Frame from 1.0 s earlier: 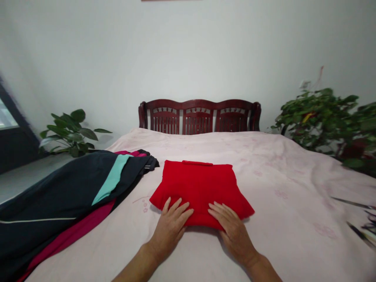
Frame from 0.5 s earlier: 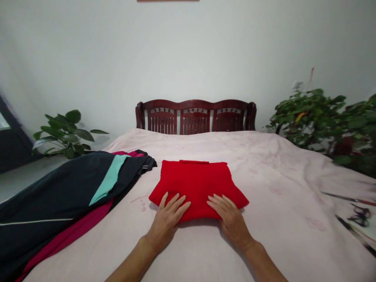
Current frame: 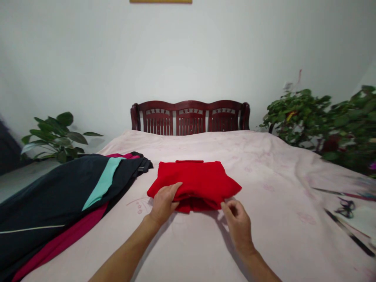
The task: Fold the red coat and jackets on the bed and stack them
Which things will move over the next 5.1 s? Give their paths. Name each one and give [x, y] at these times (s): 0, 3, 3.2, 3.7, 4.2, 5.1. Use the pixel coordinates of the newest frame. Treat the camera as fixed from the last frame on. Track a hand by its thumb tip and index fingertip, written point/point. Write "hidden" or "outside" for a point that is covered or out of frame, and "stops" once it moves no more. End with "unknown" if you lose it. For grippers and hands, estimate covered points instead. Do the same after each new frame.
red coat: [193, 183] [262, 171] stops
left hand: [174, 200]/[182, 184] [168, 208]/[169, 198] unknown
right hand: [219, 202]/[223, 207] [247, 185]/[250, 188] [224, 194]/[227, 190] [214, 200]/[210, 197] [214, 201]/[209, 198] [213, 205]/[208, 201]

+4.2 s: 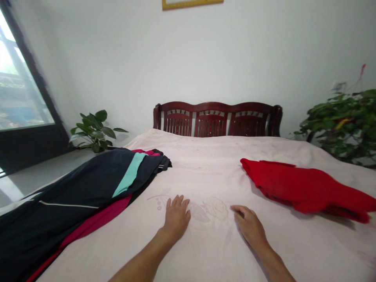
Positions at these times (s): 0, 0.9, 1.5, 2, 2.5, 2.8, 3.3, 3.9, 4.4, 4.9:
navy jacket with turquoise panels: [88, 186] [88, 186] [88, 186] [88, 186] [78, 179] [99, 178] [152, 212] [158, 205] [203, 195] [194, 207]
left hand: [186, 209]/[188, 200] [145, 171]/[151, 170] [136, 180]/[140, 177] [106, 202]/[117, 197] [79, 195]/[79, 192] [106, 155]/[107, 158] [164, 275]/[180, 251] [105, 231]/[125, 207] [139, 194]/[156, 191] [119, 196]/[120, 193]
right hand: [237, 213]/[231, 208] [236, 217]/[229, 211] [235, 215]/[228, 210] [235, 216]/[228, 210] [236, 215]/[228, 210] [236, 216]/[228, 210] [229, 212]/[225, 207] [181, 192]/[180, 188] [238, 206]/[237, 206] [233, 184]/[234, 183]

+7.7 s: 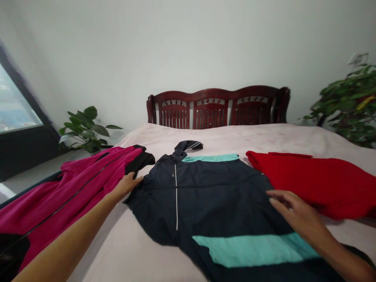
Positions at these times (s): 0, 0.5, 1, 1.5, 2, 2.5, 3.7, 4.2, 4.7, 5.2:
navy jacket with turquoise panels: [209, 202] [203, 199] [196, 196] [195, 197] [191, 204] [187, 192] [190, 192] [190, 194] [189, 195] [183, 199]

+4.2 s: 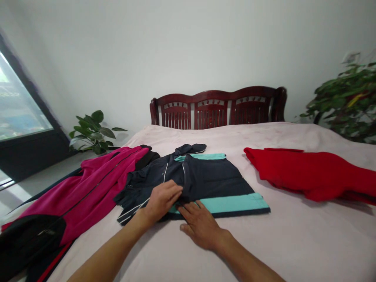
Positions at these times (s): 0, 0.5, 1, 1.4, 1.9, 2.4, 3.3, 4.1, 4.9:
navy jacket with turquoise panels: [194, 183] [193, 184] [188, 188] [193, 187] [191, 184] [193, 184] [194, 192] stops
left hand: [179, 191]/[182, 190] [173, 220]/[188, 215] [172, 220]/[187, 214] [158, 214]/[169, 203] [139, 206]/[143, 204] [138, 210]/[137, 210] [145, 210]/[152, 201] unknown
right hand: [180, 227]/[176, 208] [201, 208]/[192, 211] [191, 177]/[187, 174] [228, 193]/[231, 189] [249, 188]/[251, 187] [249, 199]/[257, 194] [249, 192]/[249, 182] [239, 200]/[238, 191] [245, 199]/[245, 191]

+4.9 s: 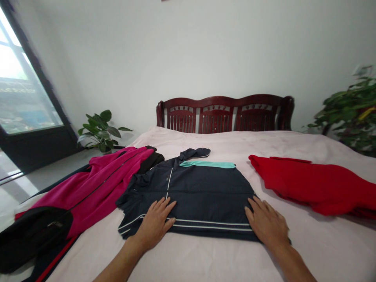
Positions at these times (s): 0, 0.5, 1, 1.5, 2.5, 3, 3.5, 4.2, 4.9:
navy jacket with turquoise panels: [199, 197] [199, 197] [199, 197] [199, 197] [199, 197] [199, 197] [199, 197] [198, 195] [201, 208]
left hand: [173, 218]/[176, 202] [173, 218]/[176, 202] [173, 218]/[177, 202] [173, 218]/[176, 202] [173, 218]/[177, 202] [173, 218]/[177, 203] [173, 217]/[177, 202] [146, 231]/[157, 220] [129, 241]/[151, 233]
right hand: [249, 207]/[249, 199] [250, 207]/[250, 199] [250, 207]/[249, 199] [250, 207]/[250, 199] [250, 207]/[249, 199] [250, 207]/[250, 199] [250, 207]/[249, 199] [253, 226]/[244, 209] [285, 256]/[262, 239]

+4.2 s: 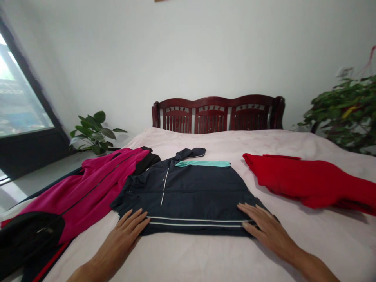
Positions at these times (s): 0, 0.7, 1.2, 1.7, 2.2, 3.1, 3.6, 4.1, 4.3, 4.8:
navy jacket with turquoise panels: [194, 194] [197, 207] [198, 206] [198, 206] [194, 205] [197, 212] [195, 213] stops
left hand: [141, 232]/[152, 220] [124, 243]/[147, 234] [188, 228]/[194, 207] [165, 190]/[169, 190] [162, 174]/[158, 164] [158, 188]/[157, 186] [187, 173]/[181, 172] [185, 198]/[194, 192] [186, 201]/[195, 195] [157, 180]/[156, 176]
right hand: [246, 222]/[239, 205] [277, 249]/[256, 234] [229, 234]/[218, 212] [239, 192]/[234, 192] [222, 171]/[216, 162] [232, 183]/[223, 181] [194, 204]/[189, 191] [200, 170]/[203, 169] [190, 175]/[195, 167] [214, 185]/[211, 181]

